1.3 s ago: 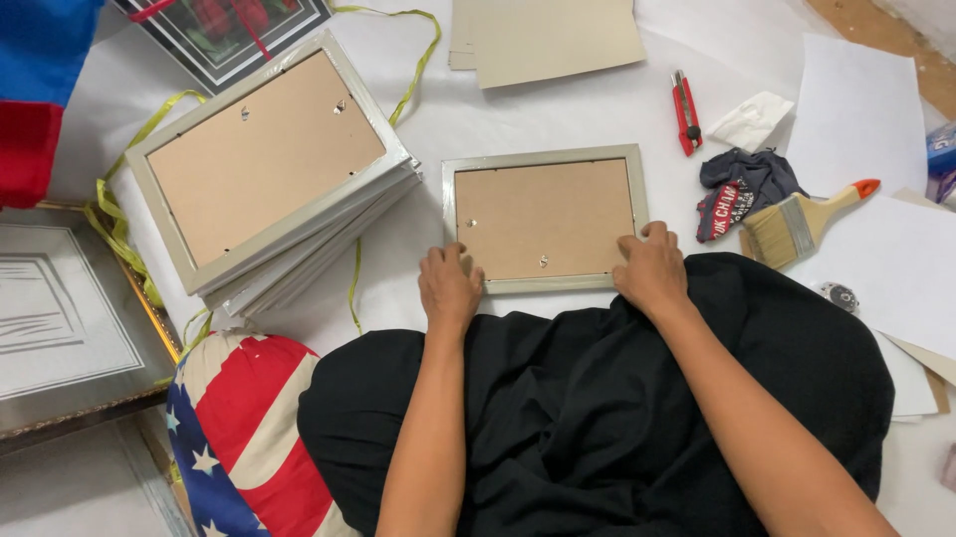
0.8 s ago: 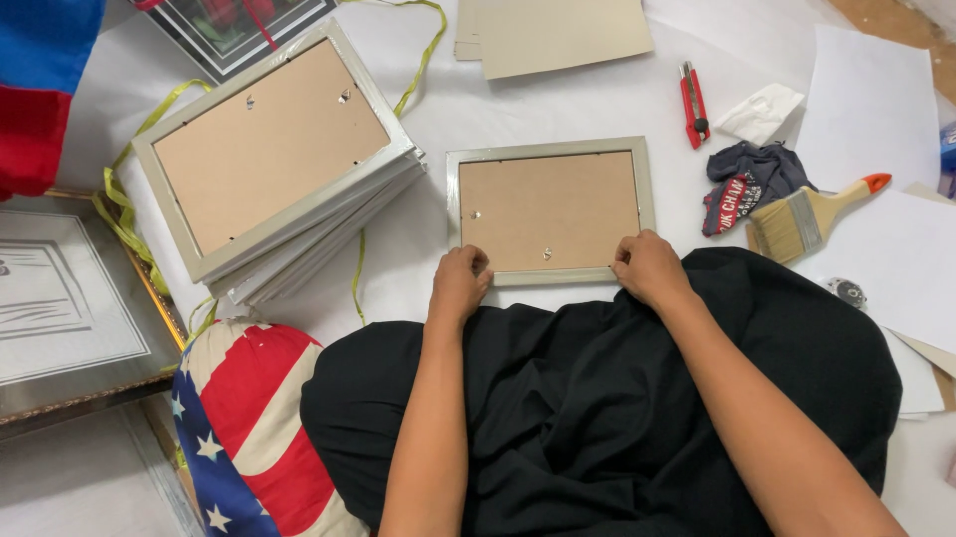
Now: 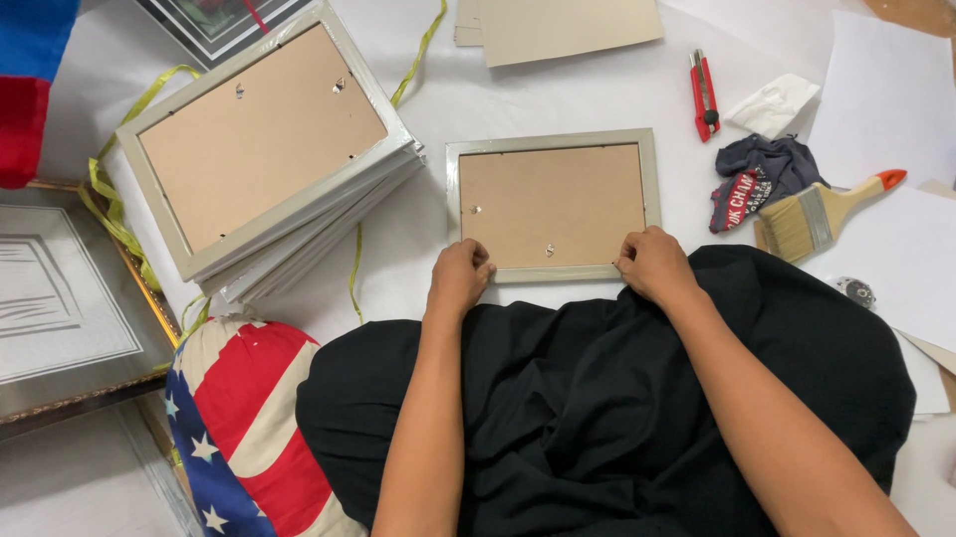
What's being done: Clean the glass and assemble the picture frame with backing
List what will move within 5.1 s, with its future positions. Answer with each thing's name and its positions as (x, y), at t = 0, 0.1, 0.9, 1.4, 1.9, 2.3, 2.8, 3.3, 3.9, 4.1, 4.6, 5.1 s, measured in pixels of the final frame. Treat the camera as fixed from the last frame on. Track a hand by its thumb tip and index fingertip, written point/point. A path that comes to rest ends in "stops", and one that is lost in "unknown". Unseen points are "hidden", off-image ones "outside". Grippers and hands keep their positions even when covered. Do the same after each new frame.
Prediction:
wooden paintbrush with orange tip: (822, 216) (822, 216) (822, 216) (822, 216) (822, 216) (822, 216) (822, 216) (822, 216) (817, 234) (823, 244) (510, 220) (464, 237)
left hand: (492, 271)/(483, 263) (492, 272)/(483, 264) (482, 249)/(456, 217) (487, 248)/(459, 216) (483, 243)/(454, 216) (485, 242)/(446, 219) (486, 241)/(446, 220) (496, 247)/(444, 218) (477, 243)/(437, 219) (462, 235)/(434, 227) (464, 231)/(446, 236) (448, 209)/(450, 230)
right hand: (626, 263)/(628, 263) (627, 262)/(628, 264) (639, 251)/(653, 221) (634, 252)/(645, 221) (617, 222)/(641, 190) (595, 205)/(612, 154) (542, 207)/(545, 156) (517, 206)/(510, 170) (817, 203)/(869, 226) (858, 197)/(870, 216) (552, 179)/(565, 206) (503, 231)/(511, 223)

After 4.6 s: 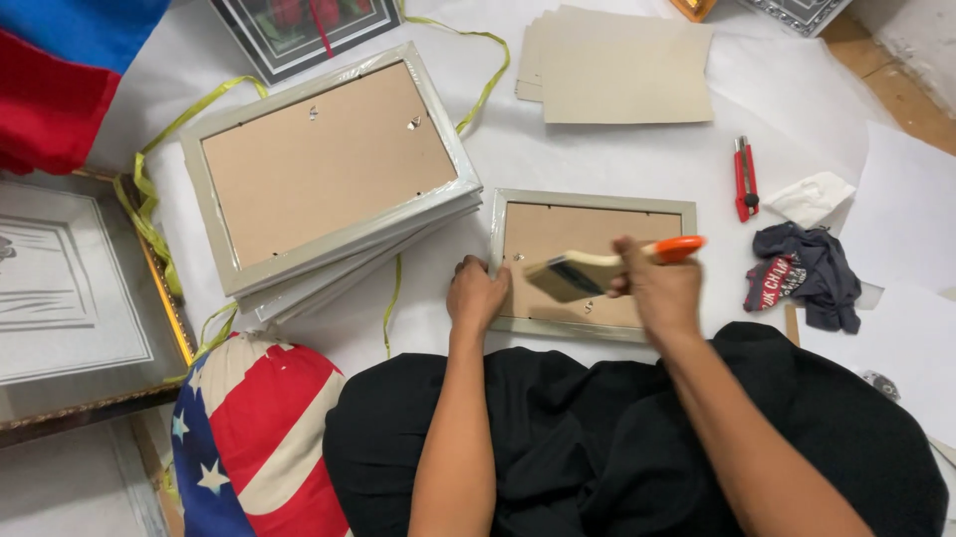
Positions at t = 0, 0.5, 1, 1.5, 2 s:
wooden paintbrush with orange tip: (600, 270) (544, 279) (689, 267) (724, 245) (551, 187)
left hand: (506, 269)/(484, 271) (496, 246)/(489, 265) (515, 242)/(487, 267) (531, 265)/(489, 263) (530, 273)/(486, 260)
right hand: (617, 232)/(623, 258) (560, 275)/(564, 268) (712, 263)/(713, 261) (744, 238)/(744, 238) (573, 183)/(575, 188)

